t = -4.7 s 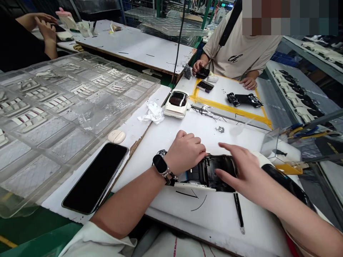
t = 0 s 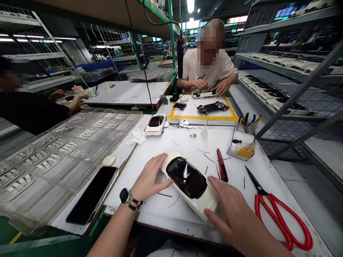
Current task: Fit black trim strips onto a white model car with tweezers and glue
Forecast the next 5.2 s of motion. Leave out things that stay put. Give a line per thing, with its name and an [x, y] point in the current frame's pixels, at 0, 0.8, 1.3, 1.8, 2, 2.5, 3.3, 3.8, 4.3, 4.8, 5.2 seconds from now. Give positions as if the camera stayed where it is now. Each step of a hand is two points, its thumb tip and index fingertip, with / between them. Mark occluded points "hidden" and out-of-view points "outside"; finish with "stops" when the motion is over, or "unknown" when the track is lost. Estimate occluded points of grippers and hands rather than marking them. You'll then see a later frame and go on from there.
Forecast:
white model car with black roof: [189, 183] [187, 184] [185, 180] [174, 172] [178, 168] [184, 168] [188, 169] [188, 168] [185, 163] [181, 163] [182, 163]
black tweezers: [218, 172] [218, 172] [220, 177] [222, 181] [226, 192] [227, 176] [219, 181] [226, 191] [230, 152] [197, 133] [194, 141]
left hand: [173, 182]/[170, 156] [191, 160]/[188, 150] [171, 170]/[176, 152] [162, 189]/[153, 161] [171, 184]/[157, 160] [182, 189]/[166, 166] [172, 193]/[169, 161] [192, 175]/[195, 178] [190, 180]/[192, 183] [191, 184]/[190, 187] [191, 184]/[190, 188]
right hand: [210, 206]/[210, 180] [200, 207]/[203, 182] [203, 201]/[205, 172] [231, 184]/[219, 183] [228, 192]/[222, 192] [219, 173]/[228, 176] [214, 179]/[222, 180] [217, 187]/[225, 188] [208, 149]/[217, 149] [192, 134]/[195, 134] [190, 142]/[191, 142]

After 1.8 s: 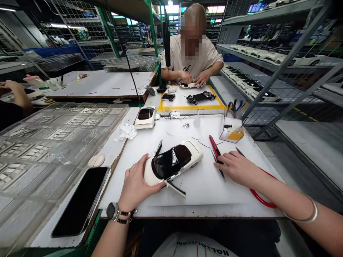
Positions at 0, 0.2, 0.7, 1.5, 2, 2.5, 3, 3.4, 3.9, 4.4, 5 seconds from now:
white model car with black roof: [173, 162] [177, 157] [183, 156] [186, 156] [188, 155] [185, 150] [180, 151] stops
black tweezers: [218, 163] [223, 172] [224, 159] [217, 164] [224, 170] [226, 129] [187, 121] [184, 127] stops
left hand: [162, 180]/[150, 154] [171, 174]/[154, 153] [183, 177]/[164, 157] [174, 182]/[166, 151] [193, 161]/[195, 164] [192, 165]/[193, 169] [194, 169]/[193, 172] stops
right hand: [227, 164]/[215, 165] [226, 171]/[220, 172] [218, 155]/[226, 157] [213, 161]/[220, 161] [218, 167]/[225, 167] [209, 132]/[218, 131] [186, 123]/[189, 122] [185, 131]/[186, 131] [186, 132]/[187, 134] stops

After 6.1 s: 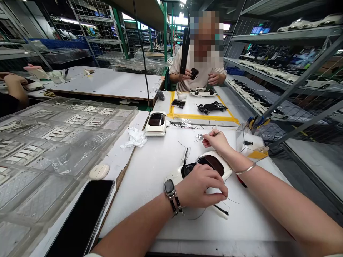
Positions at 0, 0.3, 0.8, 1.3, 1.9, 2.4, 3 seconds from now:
white model car with black roof: [204, 171] [203, 171] [205, 170] [212, 172] [222, 176] stops
black tweezers: [208, 138] [208, 137] [209, 136] [258, 143] [284, 217] stops
left hand: [227, 197]/[225, 199] [227, 198]/[225, 199] [227, 197]/[226, 200] [226, 190]/[227, 193] [229, 192]/[236, 195] stops
right hand: [203, 137]/[210, 135] [203, 137]/[210, 135] [203, 138]/[210, 134] [242, 141]/[253, 142] [285, 215]/[294, 222] [277, 215]/[289, 221] [275, 213]/[287, 220]

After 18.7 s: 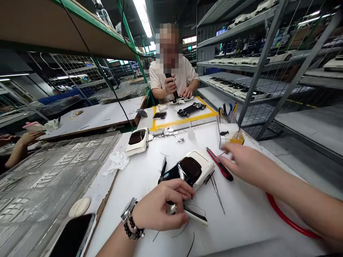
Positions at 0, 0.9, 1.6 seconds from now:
white model car with black roof: [185, 176] [185, 184] [185, 183]
small translucent glue bottle: [191, 135] [251, 153] [210, 177]
left hand: [188, 221]/[184, 225] [186, 187]/[188, 206] [182, 178]/[185, 203]
right hand: [211, 151]/[212, 146] [242, 154]/[246, 150] [199, 180]/[211, 183]

